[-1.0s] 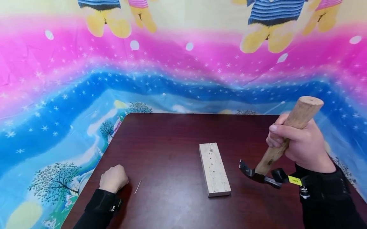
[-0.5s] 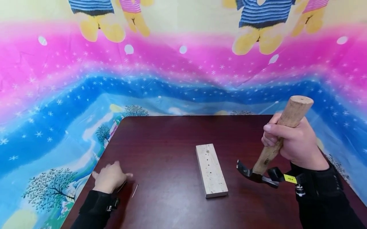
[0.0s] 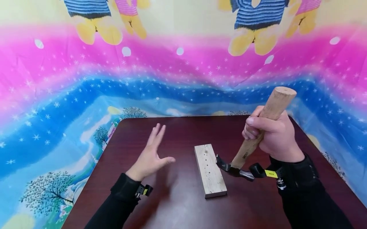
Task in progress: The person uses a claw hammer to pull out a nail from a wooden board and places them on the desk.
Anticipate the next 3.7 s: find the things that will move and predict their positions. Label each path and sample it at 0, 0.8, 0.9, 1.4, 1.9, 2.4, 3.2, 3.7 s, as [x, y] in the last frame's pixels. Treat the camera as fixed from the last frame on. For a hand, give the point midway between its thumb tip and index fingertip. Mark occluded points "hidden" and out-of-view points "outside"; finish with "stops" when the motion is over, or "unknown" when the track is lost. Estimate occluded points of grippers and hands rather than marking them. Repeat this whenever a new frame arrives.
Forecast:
claw hammer with wooden handle: [252, 142] [236, 143] [235, 143] [213, 138] [199, 144] [182, 162] [175, 174] [175, 176]
left hand: [173, 141] [233, 156] [231, 157] [215, 150] [201, 153] [184, 167] [178, 184] [176, 188]
right hand: [252, 123] [231, 124] [230, 123] [258, 84] [265, 86] [268, 88] [263, 95] [263, 96]

